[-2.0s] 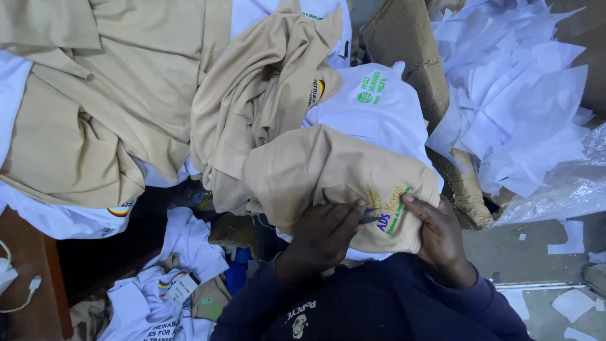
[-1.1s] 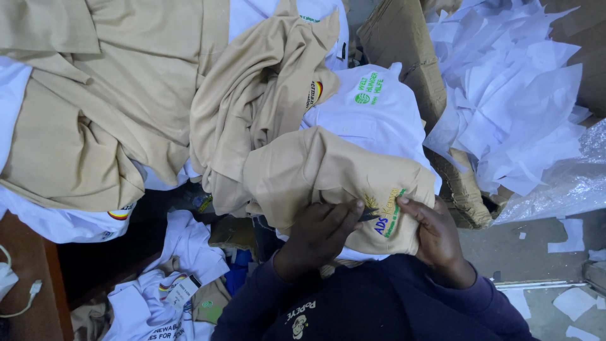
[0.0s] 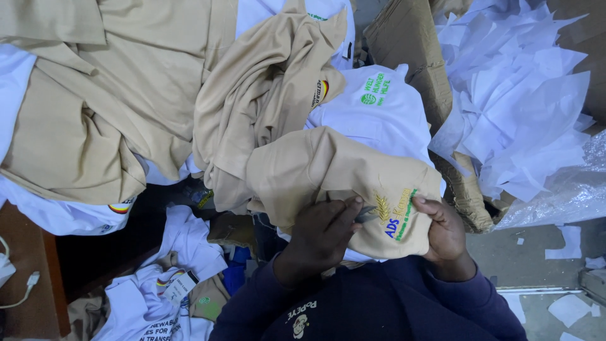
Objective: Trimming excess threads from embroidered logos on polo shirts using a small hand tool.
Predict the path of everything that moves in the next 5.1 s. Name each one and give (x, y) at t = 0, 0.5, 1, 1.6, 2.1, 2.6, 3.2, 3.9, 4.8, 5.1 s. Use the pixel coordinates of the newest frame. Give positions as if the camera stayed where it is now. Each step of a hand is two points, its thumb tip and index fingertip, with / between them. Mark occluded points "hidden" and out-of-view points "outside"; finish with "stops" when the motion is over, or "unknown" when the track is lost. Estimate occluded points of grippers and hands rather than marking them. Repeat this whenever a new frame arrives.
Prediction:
small thread snips: (364, 214) (366, 212) (367, 213) (367, 215) (365, 218) (363, 219) (365, 218) (361, 224) (381, 234) (381, 232)
left hand: (361, 224)/(366, 201) (362, 224)/(364, 204) (353, 224)/(362, 207) (362, 221)/(364, 206) (360, 227)/(364, 208) (357, 228)/(364, 207) (356, 222)/(362, 210) (355, 236)/(360, 207) (382, 243)/(385, 222) (382, 242)/(386, 220)
right hand: (417, 201)/(393, 185) (412, 201)/(387, 186) (418, 205)/(398, 190) (423, 210)/(407, 194) (415, 206)/(396, 186) (415, 206)/(396, 190) (411, 207)/(392, 192) (405, 204)/(393, 200) (403, 220)/(389, 200) (402, 220)/(391, 201)

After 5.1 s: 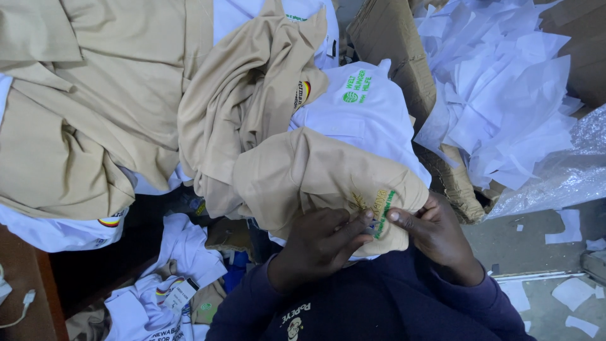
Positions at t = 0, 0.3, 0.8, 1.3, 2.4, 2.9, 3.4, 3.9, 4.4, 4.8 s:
small thread snips: (366, 228) (367, 228) (368, 226) (371, 225) (373, 225) (372, 225) (367, 229) (354, 285) hidden hidden
left hand: (369, 238)/(371, 215) (372, 238)/(372, 218) (369, 235)/(375, 217) (370, 231)/(374, 212) (377, 232)/(376, 218) (373, 233)/(380, 215) (372, 239)/(374, 214) (381, 303)/(407, 304) (343, 198)/(353, 172) (297, 187)/(292, 156)
right hand: (388, 215)/(378, 196) (387, 213)/(375, 192) (385, 204)/(380, 198) (390, 215)/(388, 181) (388, 211)/(381, 193) (386, 209)/(388, 202) (388, 210)/(384, 202) (400, 191)/(384, 172) (399, 192)/(385, 168) (406, 200)/(390, 177)

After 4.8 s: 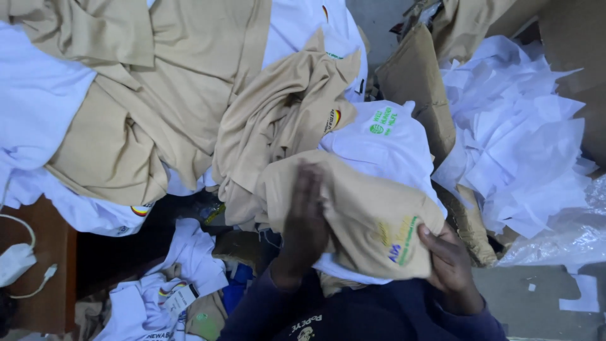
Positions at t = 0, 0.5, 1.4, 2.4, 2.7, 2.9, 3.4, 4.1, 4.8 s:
beige embroidered polo shirt: (317, 170) (309, 188) (309, 155) (309, 189) (315, 184) (307, 187) (317, 168) (313, 172) (313, 163)
small thread snips: hidden hidden hidden hidden hidden hidden hidden (343, 199) (356, 214)
left hand: (320, 201)/(319, 173) (256, 181)/(271, 182) (297, 192)/(290, 168) (333, 251)/(337, 236) (319, 267)/(320, 240) (230, 256)/(232, 221) (286, 195)/(304, 176) (352, 201)/(344, 176) (357, 227)/(360, 204)
right hand: (419, 229)/(405, 206) (399, 251)/(387, 237) (478, 167)/(499, 153) (373, 221)/(374, 183) (349, 199)/(368, 191) (350, 163)/(352, 157) (419, 226)/(410, 221) (405, 194)/(372, 196) (380, 217)/(384, 187)

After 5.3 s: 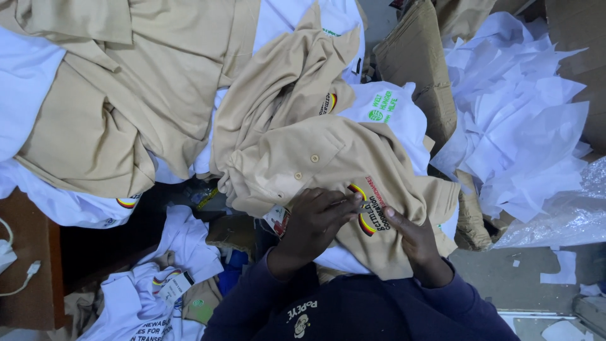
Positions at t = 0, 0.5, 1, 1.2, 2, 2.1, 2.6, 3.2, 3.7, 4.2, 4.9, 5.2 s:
small thread snips: (357, 207) (353, 205) (351, 205) (353, 203) (355, 198) (356, 198) (366, 243) (365, 242) stops
left hand: (357, 215)/(360, 202) (351, 212)/(358, 200) (354, 215)/(360, 204) (356, 213)/(361, 202) (351, 208)/(365, 197) (349, 206)/(362, 192) (366, 250)/(368, 230) (363, 248)/(366, 228) stops
right hand: (388, 206)/(384, 180) (388, 206)/(385, 176) (385, 210)/(383, 181) (384, 209)/(384, 177) (381, 208)/(383, 176) (386, 208)/(381, 181) (395, 217)/(384, 199) (385, 220)/(384, 192) (383, 221)/(382, 194) (382, 221)/(385, 191) (386, 222)/(389, 195) (384, 223)/(384, 198)

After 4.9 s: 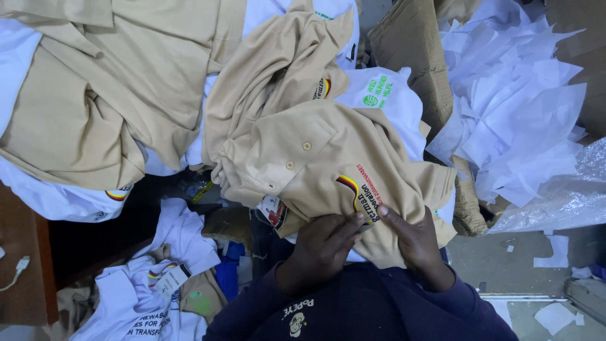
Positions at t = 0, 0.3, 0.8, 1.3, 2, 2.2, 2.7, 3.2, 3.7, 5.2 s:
beige embroidered polo shirt: (308, 136) (307, 137) (307, 137) (308, 137) (308, 137) (308, 137) (308, 138) (310, 144) (309, 160) (344, 174)
small thread snips: (362, 227) (361, 225) (360, 224) (364, 217) (366, 215) (366, 215) (366, 210) (361, 220) hidden hidden
left hand: (358, 233)/(363, 215) (358, 231)/(361, 214) (357, 231)/(363, 219) (365, 225)/(364, 201) (363, 225)/(365, 200) (367, 219)/(369, 201) (364, 218)/(372, 197) (368, 228)/(370, 205) (261, 133)/(259, 107) (269, 231)/(281, 223)
right hand: (380, 208)/(383, 181) (379, 209)/(379, 184) (380, 212)/(380, 186) (385, 211)/(386, 181) (384, 208)/(385, 177) (382, 209)/(381, 180) (384, 208)/(382, 193) (390, 212)/(388, 182) (381, 226)/(371, 216) (415, 212)/(406, 215)

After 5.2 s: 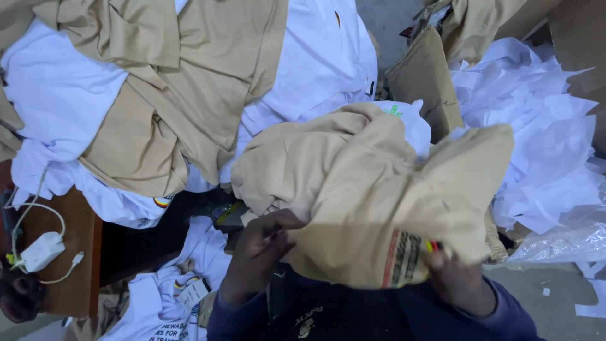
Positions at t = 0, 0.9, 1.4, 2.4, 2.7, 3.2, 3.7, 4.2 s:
small thread snips: hidden (363, 212) (352, 210) (346, 208) (351, 214) stops
left hand: (293, 232)/(303, 228) (364, 218)/(371, 193) (356, 217)/(366, 211) (352, 218)/(357, 220) (353, 221)/(362, 220) (354, 219)/(367, 216) (354, 225)/(362, 209) (361, 227)/(365, 207)
right hand: (427, 230)/(419, 233) (402, 209)/(405, 189) (386, 210)/(389, 193) (379, 215)/(375, 206) (376, 215)/(374, 205) (382, 216)/(379, 207) (392, 224)/(390, 202) (396, 229)/(402, 203)

